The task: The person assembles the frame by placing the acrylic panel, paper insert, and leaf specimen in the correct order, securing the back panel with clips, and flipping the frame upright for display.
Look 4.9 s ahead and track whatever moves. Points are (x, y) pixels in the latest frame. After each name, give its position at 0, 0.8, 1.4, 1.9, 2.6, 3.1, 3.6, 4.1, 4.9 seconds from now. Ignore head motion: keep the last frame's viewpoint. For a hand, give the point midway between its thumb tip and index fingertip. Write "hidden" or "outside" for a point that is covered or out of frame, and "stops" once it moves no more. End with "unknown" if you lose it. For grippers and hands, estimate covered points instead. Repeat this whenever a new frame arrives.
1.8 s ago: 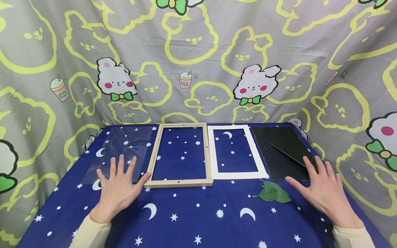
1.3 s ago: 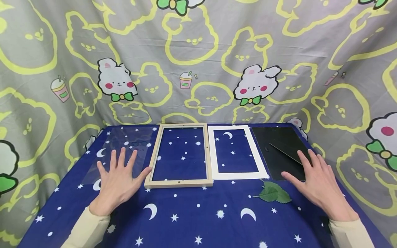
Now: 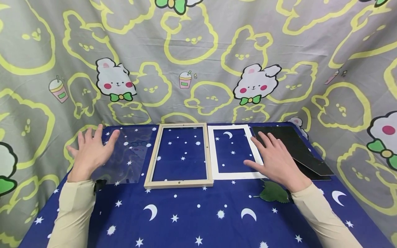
left hand: (105, 128) (97, 140) (94, 147) (92, 153) (95, 162) (93, 164) (94, 165) (96, 161) (96, 162)
right hand: (251, 150) (225, 159) (217, 167) (210, 172) stops

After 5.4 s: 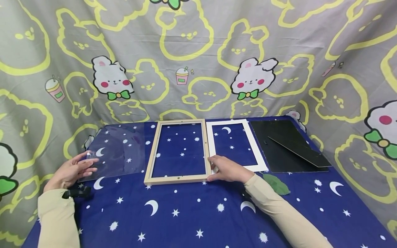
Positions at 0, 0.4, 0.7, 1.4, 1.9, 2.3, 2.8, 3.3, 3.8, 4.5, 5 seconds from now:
clear acrylic panel: (115, 149) (116, 148) (121, 147) (129, 147) (142, 145) (153, 144) (162, 141) (168, 140) (172, 142) (176, 145) (178, 147)
left hand: (87, 157) (89, 151) (92, 147) (104, 146) (116, 143) (127, 143) (137, 141) (141, 141) (144, 143) (149, 146) (153, 148)

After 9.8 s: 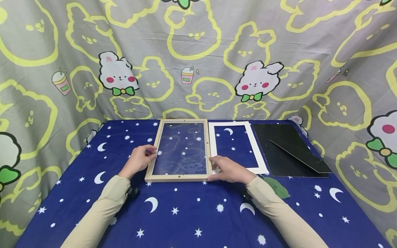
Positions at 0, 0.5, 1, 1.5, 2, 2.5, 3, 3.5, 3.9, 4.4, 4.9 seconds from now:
white paper mat insert: (235, 147) (235, 147) (235, 147) (235, 147) (235, 147) (235, 147) (235, 147) (236, 146) (236, 146) (239, 141) (244, 130)
right hand: (208, 170) (214, 159) (232, 145) (250, 141) (259, 146) (261, 149) (260, 149) (260, 150) (260, 149) (265, 141) (272, 133)

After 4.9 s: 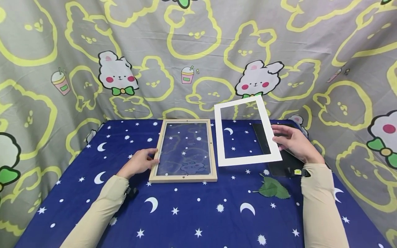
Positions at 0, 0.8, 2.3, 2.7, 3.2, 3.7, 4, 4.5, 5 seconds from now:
clear acrylic panel: (185, 148) (193, 150) (203, 150) stops
wooden picture frame: (185, 149) (193, 151) (203, 150) stops
white paper mat insert: (244, 130) (226, 127) (207, 129) (206, 131) (203, 133) (203, 137) (203, 139) (203, 143) (203, 146)
left hand: (158, 156) (166, 158) (178, 146) (177, 148) (175, 150) (176, 152) (177, 155) (178, 158) (177, 160)
right hand: (273, 133) (254, 130) (236, 135) (234, 136) (232, 141) (230, 145) (230, 146) (229, 149) (229, 153)

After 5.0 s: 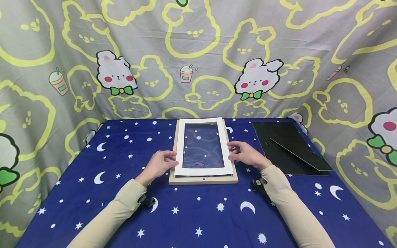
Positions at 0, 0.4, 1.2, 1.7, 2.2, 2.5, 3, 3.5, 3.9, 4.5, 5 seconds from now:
right hand: (228, 152) (228, 153) (228, 155) (227, 154) (228, 155) (227, 155) (229, 151) (242, 151) (257, 159) (264, 173) (263, 176)

